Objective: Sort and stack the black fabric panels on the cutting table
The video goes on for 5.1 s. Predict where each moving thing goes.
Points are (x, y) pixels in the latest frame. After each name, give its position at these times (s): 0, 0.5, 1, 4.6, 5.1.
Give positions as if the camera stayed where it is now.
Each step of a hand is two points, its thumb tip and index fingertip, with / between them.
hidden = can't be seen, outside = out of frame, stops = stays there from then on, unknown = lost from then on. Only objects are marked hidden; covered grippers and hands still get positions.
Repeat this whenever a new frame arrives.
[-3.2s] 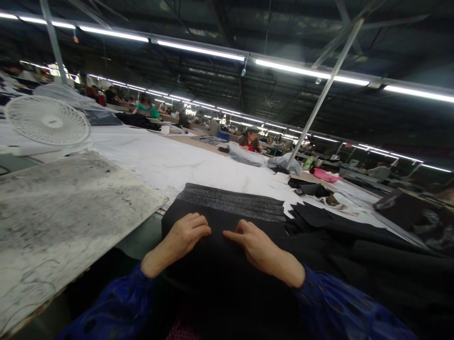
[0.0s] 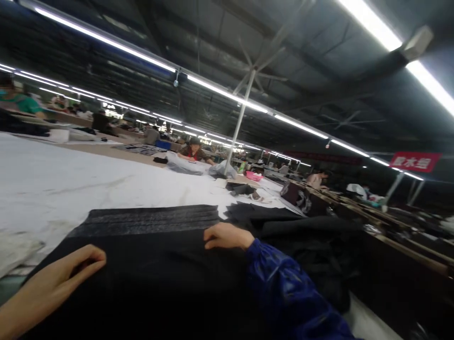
black fabric panel: (152, 288) (250, 194) hidden (287, 228) (287, 228)
right hand: (206, 248)/(205, 245) (281, 176)/(282, 179) unknown

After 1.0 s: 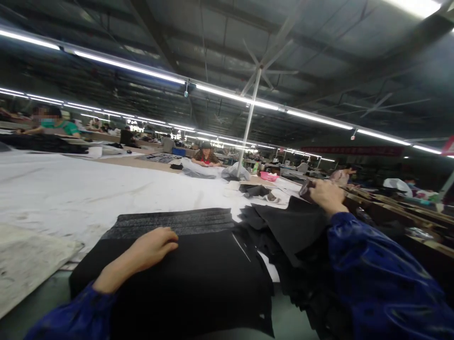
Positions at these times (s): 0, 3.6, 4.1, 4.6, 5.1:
black fabric panel: hidden (176, 302) (184, 300) (190, 302) (190, 301)
left hand: (175, 243)/(177, 245) (85, 278)/(91, 274) (222, 235)/(223, 234) (222, 238)/(222, 240) (219, 239)/(222, 238)

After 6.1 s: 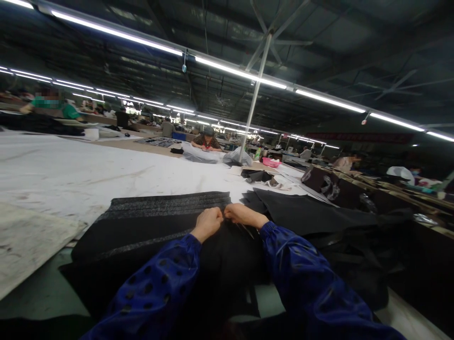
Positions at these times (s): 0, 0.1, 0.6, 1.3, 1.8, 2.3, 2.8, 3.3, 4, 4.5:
black fabric panel: (196, 279) (197, 278) (197, 277) (190, 271) (191, 275) stops
left hand: (220, 218)/(222, 219) (220, 217)/(221, 219) (220, 217)/(221, 219) (220, 217)/(220, 221) (216, 222)/(219, 220) (215, 222)/(219, 221) (218, 217)/(221, 216) (217, 222)/(223, 221) (218, 223)/(223, 228) (212, 225)/(216, 226)

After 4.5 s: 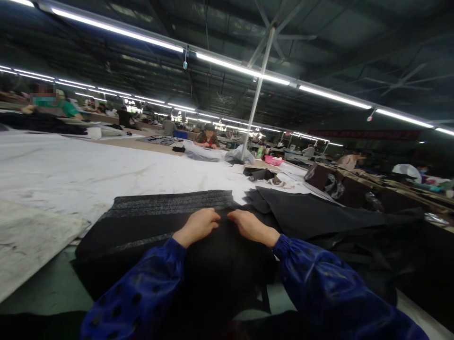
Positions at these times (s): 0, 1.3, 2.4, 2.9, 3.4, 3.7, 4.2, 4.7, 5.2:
black fabric panel: (193, 274) (181, 292) (181, 281) (183, 282) (204, 269) (189, 277) (184, 277) (178, 276) (176, 278)
left hand: (215, 224)/(220, 225) (151, 240)/(159, 244) (112, 254)/(126, 252) (103, 250)/(113, 250) (186, 225)/(192, 228) (182, 228)/(188, 228) (152, 235)/(160, 238) (147, 236)/(157, 238) (137, 238)/(142, 242)
right hand: (238, 222)/(227, 220) (216, 232)/(191, 232) (200, 235)/(193, 223) (237, 221)/(235, 220) (249, 195)/(236, 197) (210, 230)/(199, 225) (208, 232)/(188, 230) (187, 234)/(163, 237) (189, 234)/(162, 235)

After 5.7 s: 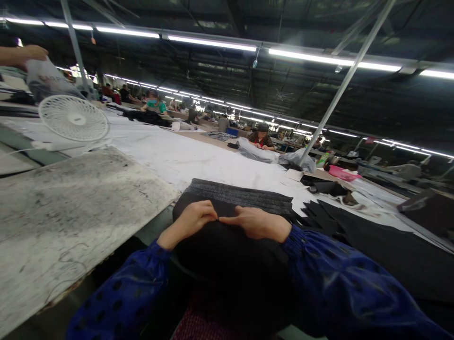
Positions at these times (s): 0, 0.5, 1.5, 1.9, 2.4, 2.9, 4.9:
black fabric panel: (234, 264) (232, 265) (226, 265) (239, 259) (345, 222) (448, 252) (448, 252)
left hand: (215, 215)/(217, 222) (209, 216)/(211, 217) (205, 212)/(207, 213) (206, 209)/(209, 211) (218, 210)/(215, 212) (239, 207)/(239, 208) (219, 191)/(224, 188)
right hand: (247, 226)/(219, 220) (244, 227)/(215, 219) (230, 222)/(204, 216) (264, 226)/(260, 219) (390, 173)/(391, 182) (422, 190)/(417, 186) outside

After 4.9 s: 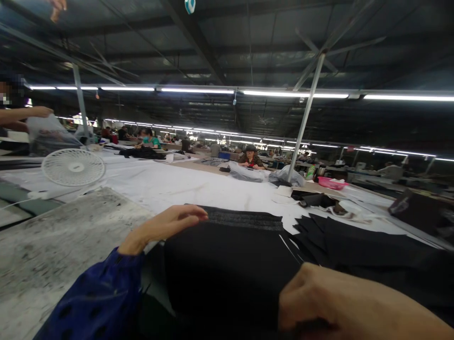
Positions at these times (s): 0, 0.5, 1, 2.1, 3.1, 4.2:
black fabric panel: (305, 331) (255, 302) (236, 291) (248, 289) stops

